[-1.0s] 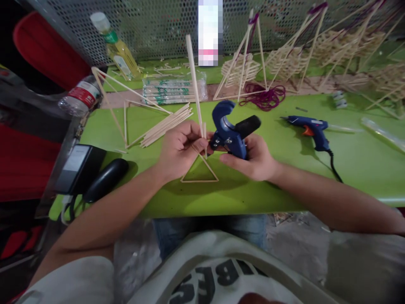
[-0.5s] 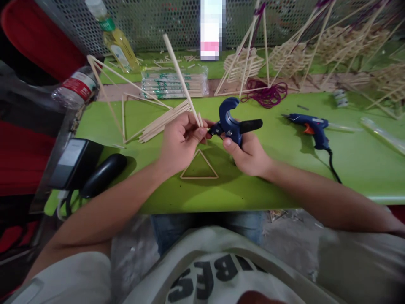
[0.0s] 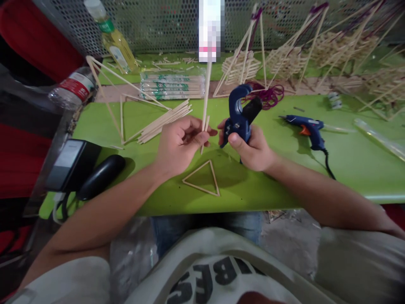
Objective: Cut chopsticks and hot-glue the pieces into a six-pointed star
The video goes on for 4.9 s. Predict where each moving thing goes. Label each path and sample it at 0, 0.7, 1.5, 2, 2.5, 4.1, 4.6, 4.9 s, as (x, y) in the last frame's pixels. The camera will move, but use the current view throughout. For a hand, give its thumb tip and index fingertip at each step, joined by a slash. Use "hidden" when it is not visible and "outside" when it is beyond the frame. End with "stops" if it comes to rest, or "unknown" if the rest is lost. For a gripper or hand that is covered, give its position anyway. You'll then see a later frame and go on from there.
blue pipe cutter: (230, 126) (231, 127) (228, 132) (231, 129) (226, 129) (218, 113) (246, 107) (238, 111)
wooden chopstick: (207, 93) (211, 112) (224, 117) (229, 107) (221, 106) (211, 101) (260, 76) (232, 79)
short chopstick pieces: (206, 128) (208, 136) (209, 138) (209, 139) (190, 111) (197, 108) (203, 117) (200, 117)
left hand: (221, 133)/(207, 136) (218, 141)/(216, 140) (217, 138)/(215, 144) (212, 141)/(214, 144) (200, 114)/(198, 117) (219, 119)/(212, 106) (225, 120)/(218, 118) unknown

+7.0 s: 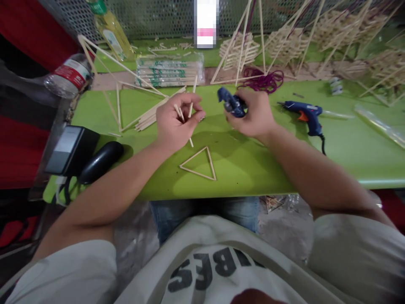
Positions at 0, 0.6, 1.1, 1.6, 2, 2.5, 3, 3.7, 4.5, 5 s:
blue pipe cutter: (232, 103) (223, 133) (234, 126) (236, 126) (218, 123) (213, 117) (208, 131) (244, 96) (240, 98) (245, 95)
wooden chopstick: (193, 96) (205, 112) (227, 115) (228, 115) hidden hidden hidden hidden hidden hidden
short chopstick pieces: (180, 114) (194, 124) (193, 123) (197, 115) (196, 120) (199, 115) (201, 110) (200, 114) (199, 113) (199, 117)
left hand: (207, 112)/(198, 104) (219, 130)/(210, 102) (221, 129)/(196, 79) (211, 122)/(201, 131) (219, 128)/(210, 123) (215, 116)/(210, 117) (208, 113)/(205, 117) (210, 114)/(211, 124) stops
right hand: (222, 115)/(233, 110) (205, 134)/(211, 124) (214, 134)/(221, 124) (219, 133)/(222, 124) (213, 137)/(218, 129) (211, 132)/(218, 127) (214, 140)/(208, 130) (221, 118)/(225, 100) (219, 117)/(224, 104) (221, 115)/(231, 105)

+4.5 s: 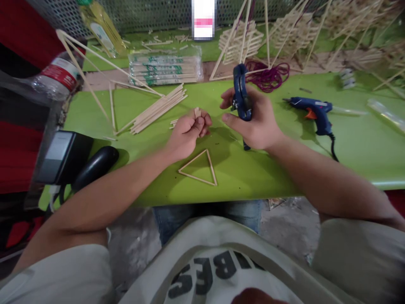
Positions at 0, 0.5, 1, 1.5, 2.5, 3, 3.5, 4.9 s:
short chopstick pieces: (197, 114) (197, 118) (192, 113) (196, 117) (186, 120) stops
left hand: (207, 114)/(210, 127) (209, 115)/(211, 125) (202, 109)/(204, 116) (187, 120)/(197, 118) (182, 108)/(166, 113) (168, 109)/(156, 114) unknown

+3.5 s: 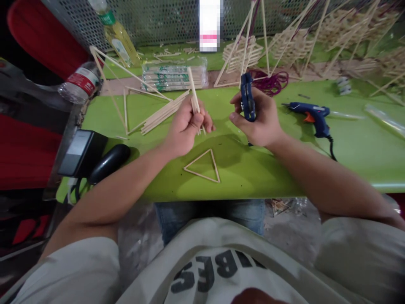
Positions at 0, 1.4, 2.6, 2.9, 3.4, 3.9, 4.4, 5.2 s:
blue pipe cutter: (248, 99) (243, 101) (225, 126) (223, 124) (219, 122) (219, 122) (218, 121) (224, 114)
wooden chopstick: hidden (208, 95) (237, 109) (237, 103) (240, 100) (245, 100) (243, 98) (246, 94)
short chopstick pieces: hidden (206, 121) (211, 129) (210, 128) (208, 126) (210, 124) (209, 123) (205, 118)
right hand: (226, 117)/(232, 107) (225, 117)/(233, 107) (221, 135)/(225, 127) (223, 130)/(221, 120) (214, 130)/(222, 118) (214, 129)/(223, 121) (217, 128)/(222, 120) (225, 123)/(228, 118)

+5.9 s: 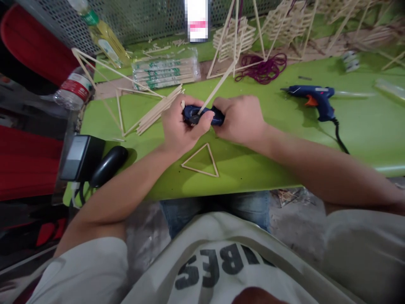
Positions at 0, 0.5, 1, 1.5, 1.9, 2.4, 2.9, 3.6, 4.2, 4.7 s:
blue pipe cutter: (204, 116) (204, 114) (247, 70) (232, 81) (236, 78) (239, 78) (243, 81) (236, 94) (237, 94) (239, 90)
wooden chopstick: (216, 88) (196, 79) (184, 106) stops
short chopstick pieces: (183, 105) (185, 103) (149, 81) hidden hidden hidden (177, 86) (198, 115) (192, 107) (171, 90)
left hand: (212, 115)/(200, 108) (211, 104)/(205, 108) (200, 83)/(197, 76) (193, 100)/(186, 105) (193, 97)/(184, 105) (190, 99)/(174, 106) (183, 83)/(186, 102) (210, 118)/(210, 122) (187, 108)/(196, 103) (178, 96)/(175, 103)
right hand: (215, 120)/(215, 114) (213, 118)/(216, 114) (229, 87)/(241, 86) (219, 94)/(225, 94) (224, 91)/(229, 90) (226, 91)/(234, 91) (224, 94)/(232, 93) (216, 111)/(226, 105) (216, 111)/(228, 104) (218, 108)/(231, 103)

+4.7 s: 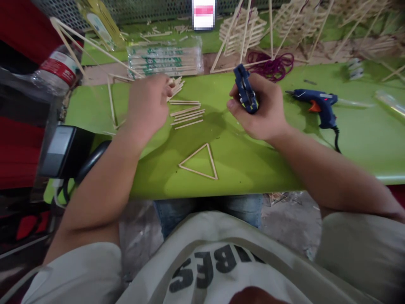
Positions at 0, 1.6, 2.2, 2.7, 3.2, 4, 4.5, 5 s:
blue pipe cutter: (246, 89) (250, 87) (248, 89) (241, 92) (227, 108) (221, 115) (217, 110) (213, 109)
short chopstick pieces: (171, 83) hidden (198, 112) (198, 112) (204, 118) (205, 123) (201, 122) (196, 121)
wooden chopstick: hidden hidden (205, 80) (206, 79) (217, 89) (228, 86) (228, 81) (225, 78)
right hand: (222, 107)/(235, 102) (224, 102)/(237, 96) (226, 102)/(236, 97) (232, 108)/(233, 98) (228, 119)/(226, 104) (226, 125)/(228, 117) (226, 120)/(222, 111) (220, 118)/(217, 106)

